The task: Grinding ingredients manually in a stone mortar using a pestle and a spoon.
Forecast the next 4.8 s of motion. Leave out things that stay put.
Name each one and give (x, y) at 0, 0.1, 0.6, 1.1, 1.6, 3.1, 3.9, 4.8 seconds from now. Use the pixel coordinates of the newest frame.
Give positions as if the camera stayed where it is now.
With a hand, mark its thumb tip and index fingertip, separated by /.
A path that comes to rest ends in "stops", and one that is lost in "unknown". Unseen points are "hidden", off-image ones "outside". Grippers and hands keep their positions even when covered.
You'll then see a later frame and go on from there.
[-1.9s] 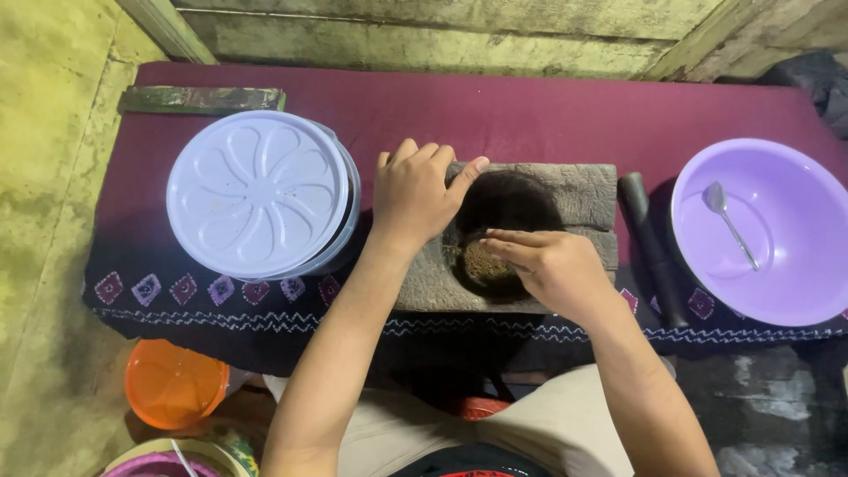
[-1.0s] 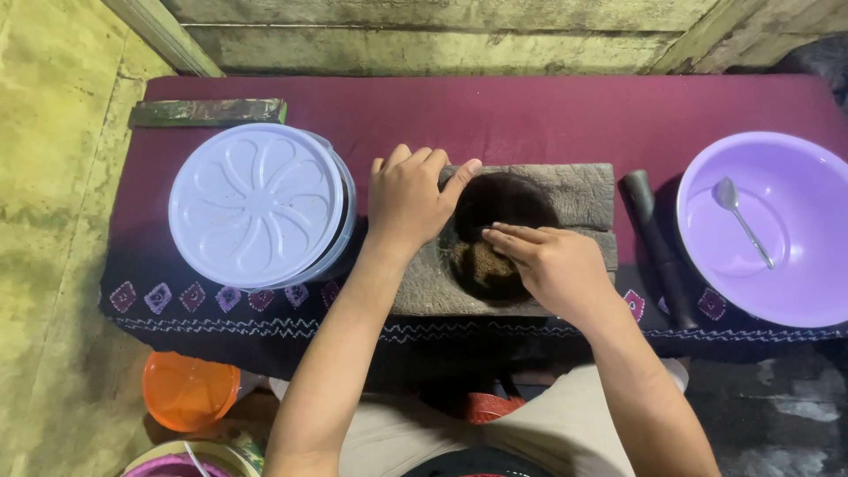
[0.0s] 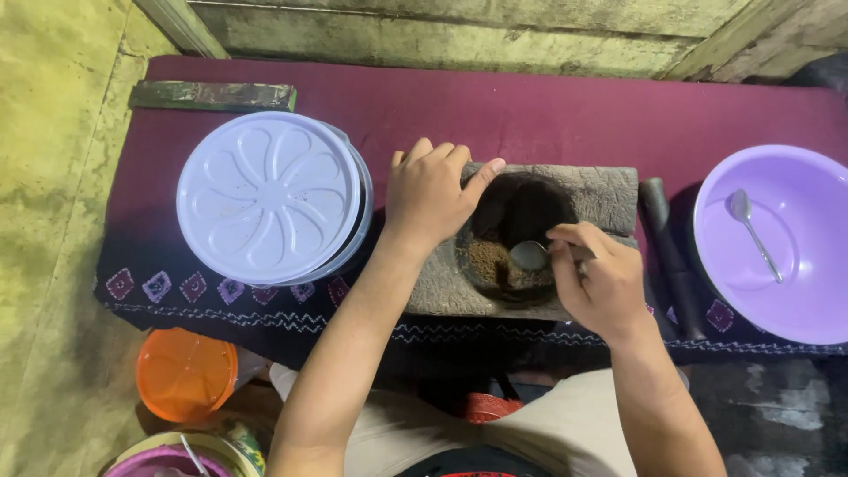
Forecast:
metal spoon: (549, 253) (551, 261) (524, 247) (511, 257) (512, 256) (518, 280) (517, 274) (520, 285)
right hand: (562, 240)/(543, 240) (566, 244)/(548, 245) (528, 250)/(528, 252) (512, 267)/(507, 263) (521, 267)/(510, 263) (529, 283)/(518, 275) (524, 280)/(521, 269) (533, 276)/(529, 275)

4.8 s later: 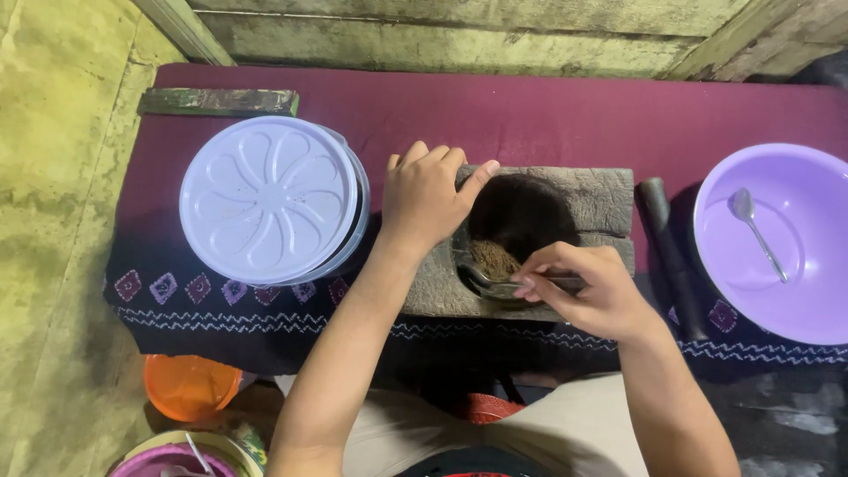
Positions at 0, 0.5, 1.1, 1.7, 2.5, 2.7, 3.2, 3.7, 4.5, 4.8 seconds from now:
metal spoon: (514, 285) (524, 269) (530, 266) (520, 263) (530, 248) (521, 248) (512, 261) (522, 255) (525, 243) (519, 240)
right hand: (527, 276)/(522, 275) (537, 253)/(533, 244) (547, 250)/(544, 251) (529, 253)/(529, 258) (548, 245)/(543, 246) (535, 250)/(527, 251) (518, 265)/(518, 273) (531, 249)/(527, 261) (538, 240)/(528, 241) (528, 245)/(514, 242)

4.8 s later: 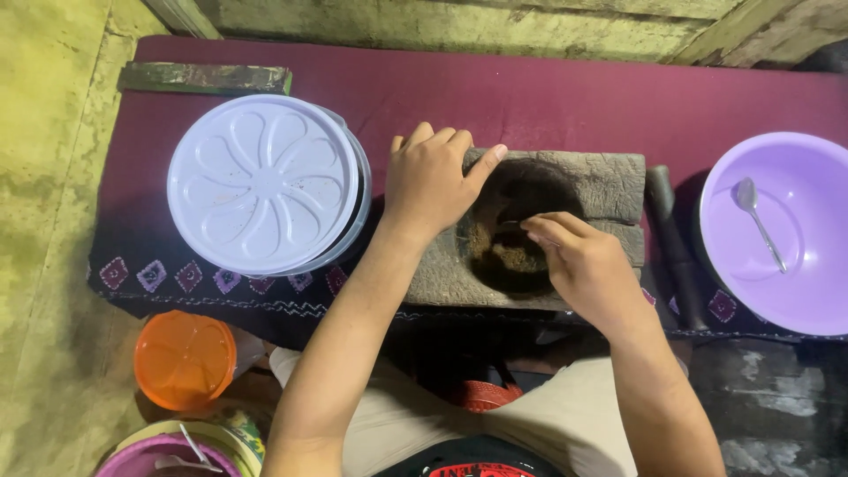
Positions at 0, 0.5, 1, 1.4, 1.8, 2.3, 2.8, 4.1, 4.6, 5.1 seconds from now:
metal spoon: (527, 231) (529, 227) (529, 202) (520, 228) (540, 204) (536, 247) (544, 208) (539, 219) (542, 248) (538, 256)
right hand: (536, 235)/(522, 233) (543, 235)/(531, 235) (553, 230)/(529, 223) (536, 235)/(526, 230) (550, 223)/(539, 218) (553, 236)/(543, 239) (559, 227)/(542, 230) (559, 227)/(546, 230) (557, 237)/(551, 241) (556, 249)/(551, 248)

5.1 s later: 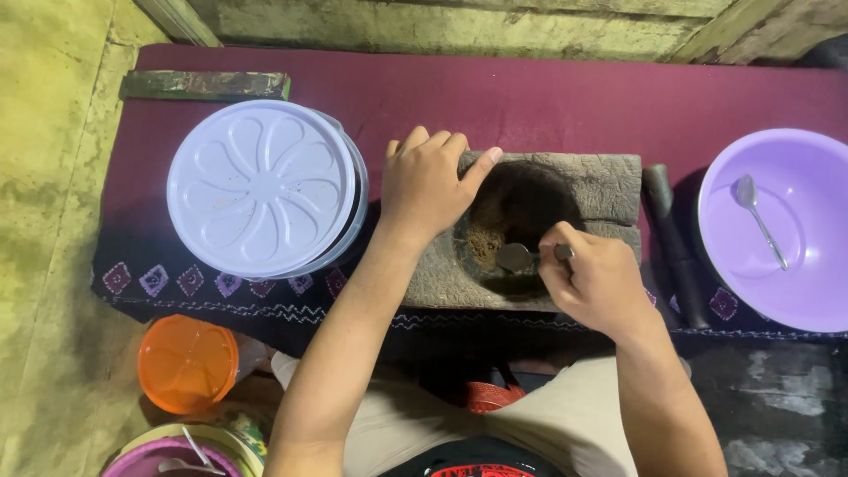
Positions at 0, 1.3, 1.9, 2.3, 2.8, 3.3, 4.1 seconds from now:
metal spoon: (535, 256) (520, 253) (522, 250) (535, 219) (525, 213) (512, 217) (513, 219)
right hand: (553, 248)/(548, 248) (533, 266)/(527, 265) (531, 256)/(533, 265) (545, 235)/(542, 223) (531, 235)/(521, 222) (522, 247)/(509, 232) (520, 247)/(510, 236)

